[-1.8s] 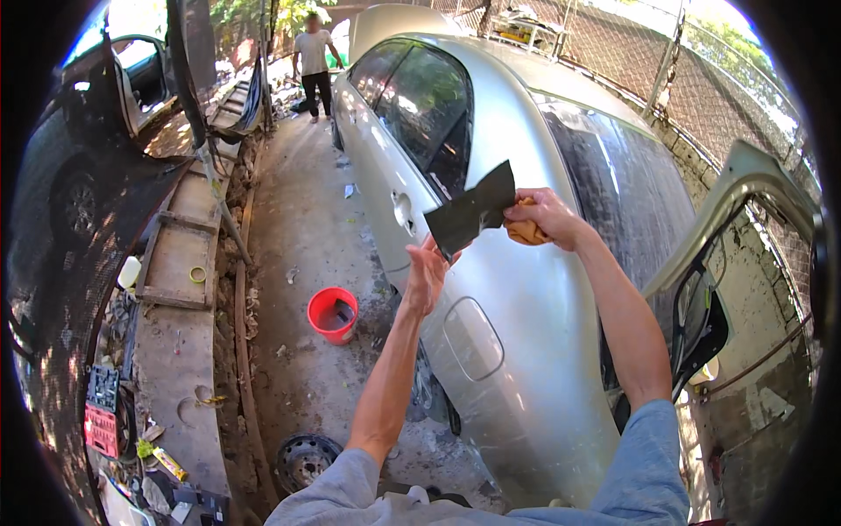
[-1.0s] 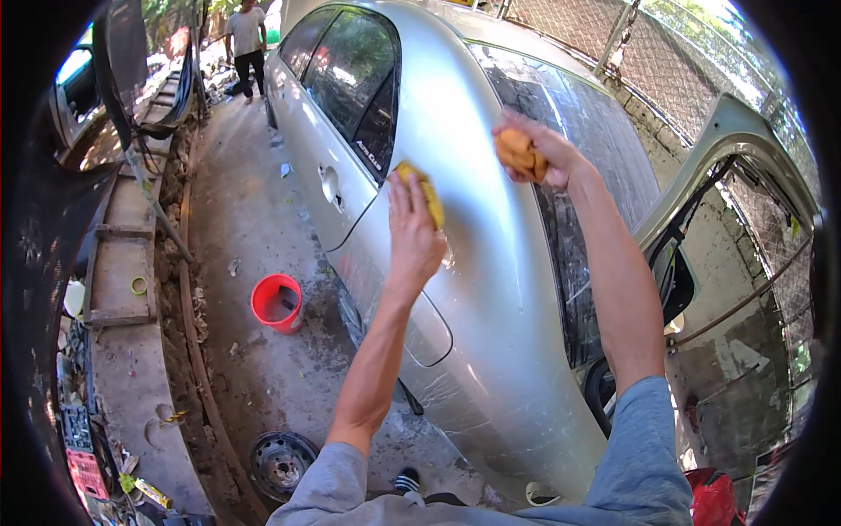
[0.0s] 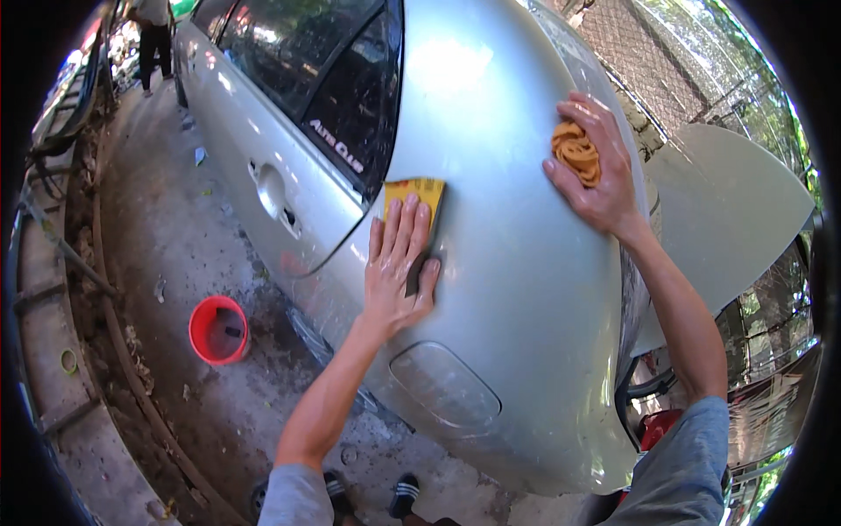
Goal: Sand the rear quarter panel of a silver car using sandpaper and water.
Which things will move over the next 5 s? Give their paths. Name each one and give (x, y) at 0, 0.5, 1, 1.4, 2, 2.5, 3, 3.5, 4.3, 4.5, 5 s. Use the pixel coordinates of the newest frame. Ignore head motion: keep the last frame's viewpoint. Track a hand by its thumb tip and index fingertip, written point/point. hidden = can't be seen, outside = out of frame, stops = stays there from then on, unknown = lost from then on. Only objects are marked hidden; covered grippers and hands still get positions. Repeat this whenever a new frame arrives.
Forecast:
yellow-backed sandpaper sheet: (414, 217) (426, 53) outside outside (416, 222) (395, 227) (374, 342) (442, 334) (403, 263) (400, 297) (366, 304)
crumpled orange cloth: (576, 153) (569, 150) (570, 135) (563, 138) (578, 141) (614, 134) (614, 129) (597, 123) (555, 115) (560, 125) (574, 119)
left hand: (433, 239)/(418, 180) (452, 73)/(428, 27) (481, 25)/outside outside (430, 240)/(429, 186) (376, 298)/(394, 241) (388, 355)/(354, 314) (471, 368)/(457, 305) (441, 255)/(394, 223) (427, 289)/(386, 255) (391, 303)/(356, 272)
right hand: (549, 159)/(559, 108) (549, 161)/(556, 109) (554, 137)/(577, 96) (544, 136)/(569, 95) (565, 134)/(580, 102) (593, 127)/(602, 102) (592, 121)/(600, 98) (571, 115)/(580, 93) (530, 113)/(522, 93) (529, 118)/(522, 98) (551, 114)/(541, 94)

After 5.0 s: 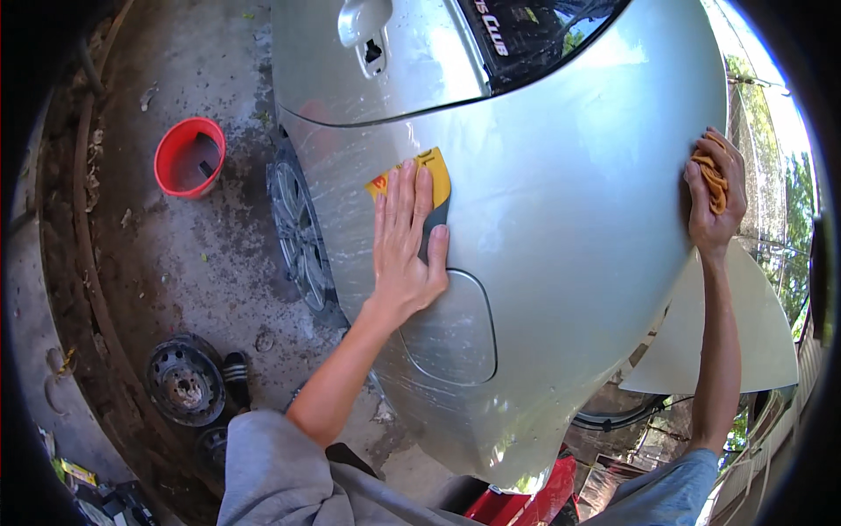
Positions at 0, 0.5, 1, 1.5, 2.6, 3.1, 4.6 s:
yellow-backed sandpaper sheet: (410, 192) (390, 156) (452, 192) (537, 169) (504, 202) (422, 227) (500, 289)
crumpled orange cloth: (711, 179) (715, 182) (709, 180) (703, 182) (725, 170) (736, 170) (611, 321)
left hand: (439, 207)/(422, 151) (411, 199)/(422, 134) (485, 227)/(493, 158) (565, 200)/(574, 129) (537, 227)/(549, 164) (458, 242)/(430, 184) (526, 303)/(509, 260)
right hand: (696, 158)/(702, 139) (699, 164)/(706, 142) (693, 164)/(701, 144) (687, 165)/(698, 146) (720, 148)/(724, 141) (725, 147)/(728, 141) (599, 316)/(608, 305)

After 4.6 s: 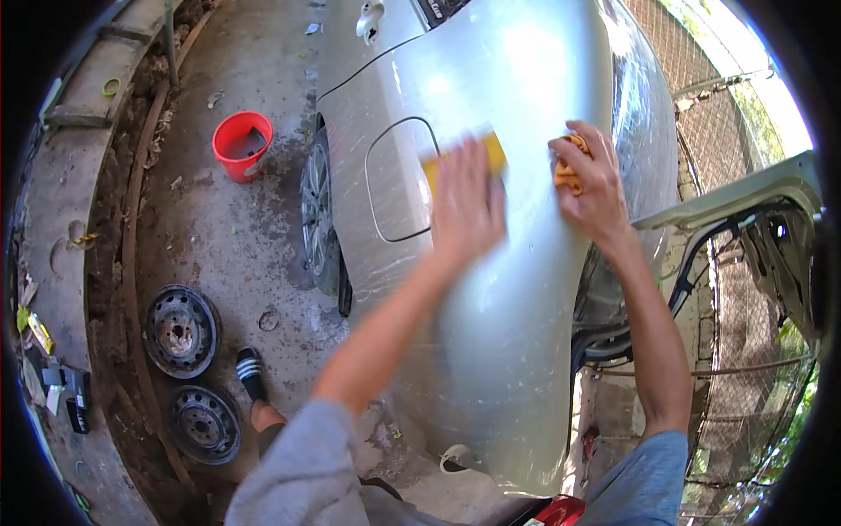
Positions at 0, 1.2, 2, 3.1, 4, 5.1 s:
yellow-backed sandpaper sheet: (464, 166) (384, 114) (418, 82) (442, 118) (398, 73) (529, 1)
crumpled orange cloth: (569, 166) (591, 234) (595, 237) (593, 227) (593, 230) (562, 181)
left hand: (490, 178)/(466, 139) (395, 139)/(384, 102) (396, 116)/(427, 77) (453, 127)/(455, 79) (407, 108)/(404, 71) (537, 40)/(546, 14)
right hand: (557, 168)/(551, 140) (572, 236)/(577, 211) (573, 242)/(586, 222) (568, 231)/(577, 207) (574, 234)/(581, 209) (547, 187)/(557, 151)

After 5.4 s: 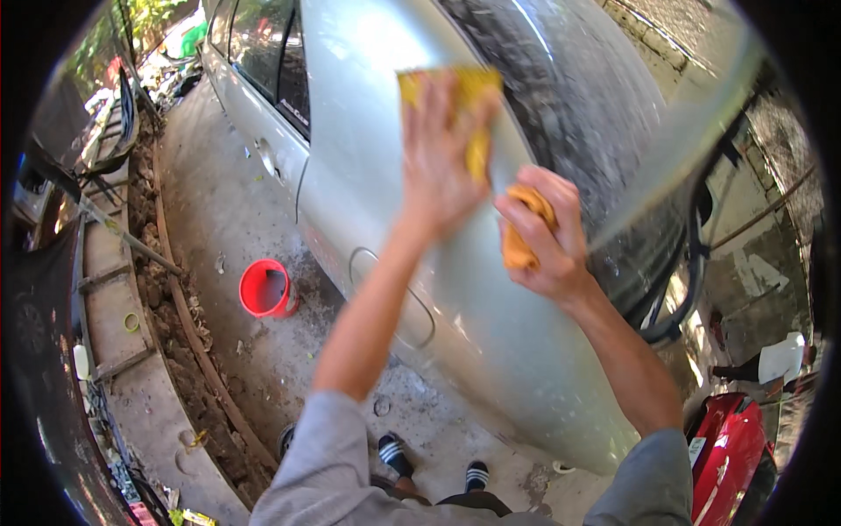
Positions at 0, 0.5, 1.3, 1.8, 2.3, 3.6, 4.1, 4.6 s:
yellow-backed sandpaper sheet: (449, 116) (506, 263) (511, 317) (505, 296) (475, 332) (330, 232) (314, 180) (303, 131)
crumpled orange cloth: (526, 225) (484, 189) (547, 281) (605, 394) (624, 396) (639, 417) stops
left hand: (491, 157)/(494, 111) (537, 271)/(531, 233) (540, 311)/(532, 275) (537, 312)/(534, 276) (498, 343)/(478, 315) (340, 227)/(323, 205) (343, 192)/(322, 166) (347, 153)/(322, 124)
right hand: (510, 235)/(497, 195) (512, 225)/(514, 212) (551, 308)/(550, 310) (597, 403)/(597, 394) (608, 403)/(608, 391) (640, 403)/(645, 389) (639, 405)/(648, 390) (620, 423)/(629, 407)

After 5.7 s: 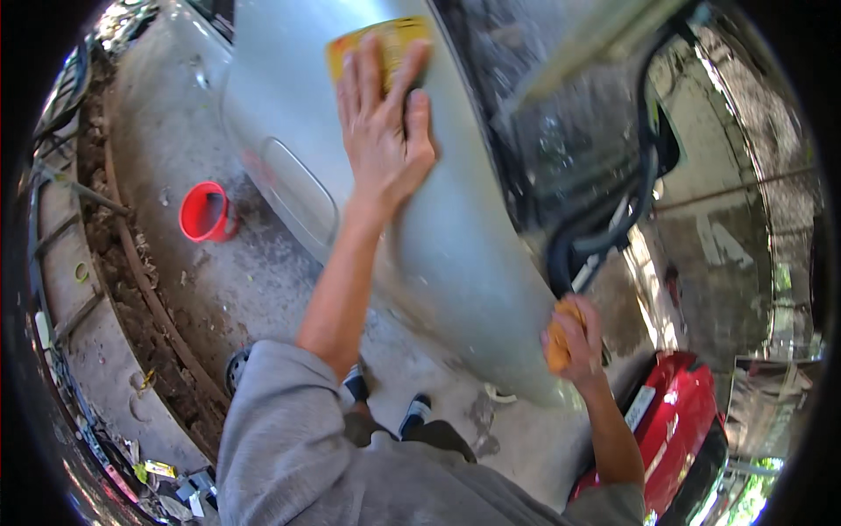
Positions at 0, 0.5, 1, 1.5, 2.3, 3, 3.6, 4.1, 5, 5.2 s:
yellow-backed sandpaper sheet: (381, 58) (478, 246) (451, 243) (457, 210) (319, 141) (282, 102) (421, 93) (387, 45) (328, 137) (384, 176)
crumpled orange cloth: (562, 335) (506, 248) (562, 308) (567, 315) (560, 327) (568, 331) (567, 334) (553, 327) (572, 328) (577, 334)
left hand: (462, 155)/(483, 109) (498, 233)/(488, 194) (474, 258)/(466, 222) (466, 233)/(467, 191) (396, 163)/(355, 130) (320, 118)/(298, 93) (435, 109)/(446, 68) (434, 91)/(442, 49) (373, 157)/(344, 122) (388, 175)/(369, 133)
right hand: (552, 335)/(560, 314) (517, 264)/(523, 258) (546, 318)/(539, 308) (550, 322)/(547, 308) (548, 333)/(543, 318) (552, 333)/(550, 317) (551, 338)/(551, 321) (540, 335)/(540, 318) (560, 328)/(559, 312) (560, 334)/(560, 318)

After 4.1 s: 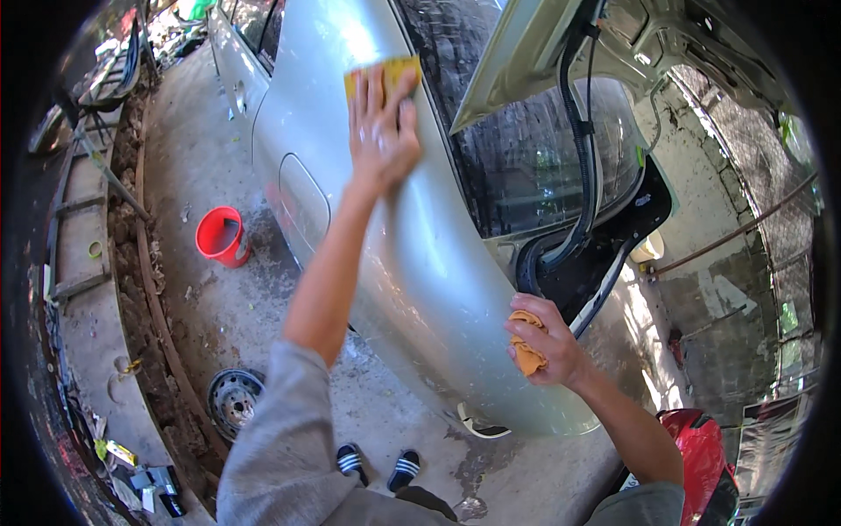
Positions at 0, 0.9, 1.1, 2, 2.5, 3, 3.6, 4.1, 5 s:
yellow-backed sandpaper sheet: (382, 84) (334, 161) (376, 198) (350, 253) (469, 286) (505, 335) (446, 265) (369, 117) (354, 181)
crumpled orange cloth: (527, 342) (548, 344) (553, 350) (534, 333) (491, 249) (575, 393) (563, 406) (558, 407) (590, 410)
left hand: (416, 122)/(424, 89) (369, 183)/(348, 151) (380, 198)/(367, 160) (411, 290)/(386, 258) (491, 289)/(476, 252) (520, 349)/(526, 311) (453, 272)/(459, 233) (389, 160)/(388, 121) (382, 184)/(355, 157)
right hand: (516, 354)/(512, 330) (537, 347)/(532, 325) (537, 353)/(534, 332) (527, 335)/(519, 319) (495, 268)/(501, 267) (568, 397)/(562, 386) (551, 423)/(554, 403) (546, 424)/(547, 402) (575, 418)/(575, 398)

